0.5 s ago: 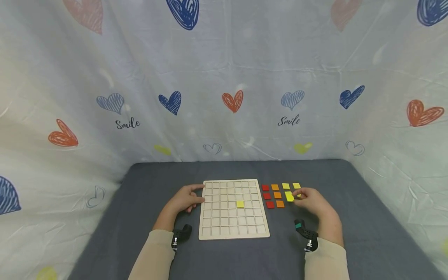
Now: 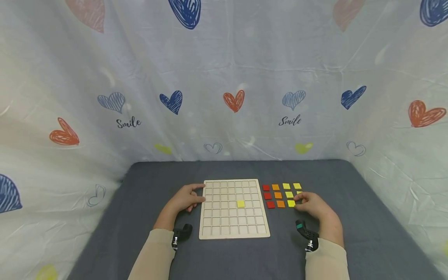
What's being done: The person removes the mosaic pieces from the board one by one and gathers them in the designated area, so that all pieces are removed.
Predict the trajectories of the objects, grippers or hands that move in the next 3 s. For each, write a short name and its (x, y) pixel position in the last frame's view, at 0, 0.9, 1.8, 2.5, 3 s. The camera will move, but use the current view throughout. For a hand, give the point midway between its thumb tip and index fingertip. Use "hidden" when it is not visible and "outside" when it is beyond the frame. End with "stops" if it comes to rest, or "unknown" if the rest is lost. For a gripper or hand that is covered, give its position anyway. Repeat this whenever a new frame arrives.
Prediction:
right hand: (294, 204) (260, 187) (242, 204) (243, 196) unknown

